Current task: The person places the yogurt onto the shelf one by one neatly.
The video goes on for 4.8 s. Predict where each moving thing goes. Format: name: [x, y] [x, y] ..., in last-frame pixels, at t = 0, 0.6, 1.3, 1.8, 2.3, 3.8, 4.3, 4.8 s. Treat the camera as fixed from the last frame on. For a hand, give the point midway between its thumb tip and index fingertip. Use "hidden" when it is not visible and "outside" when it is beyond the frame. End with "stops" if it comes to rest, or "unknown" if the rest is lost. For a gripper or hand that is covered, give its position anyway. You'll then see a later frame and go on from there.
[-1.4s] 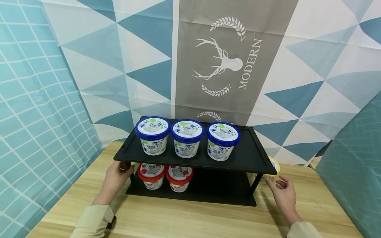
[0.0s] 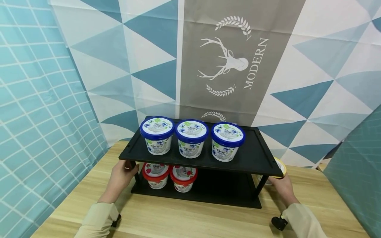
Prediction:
yellow-lidded yogurt cup: [277, 172] [279, 176] [287, 189] [288, 193] [286, 195] [269, 200] [264, 199] [260, 198]
right hand: [270, 171] [274, 176] [286, 188] [287, 193] [285, 196] [268, 203] [262, 202] [258, 199]

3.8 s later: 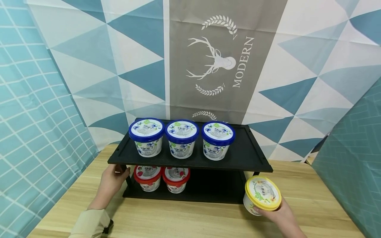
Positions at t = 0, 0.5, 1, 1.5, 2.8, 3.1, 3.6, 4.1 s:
yellow-lidded yogurt cup: [261, 196] [256, 195] [252, 194] [248, 192] [238, 188] [235, 187] [231, 186] [225, 184]
right hand: [260, 199] [254, 199] [250, 195] [246, 195] [236, 189] [233, 189] [228, 187] [222, 186]

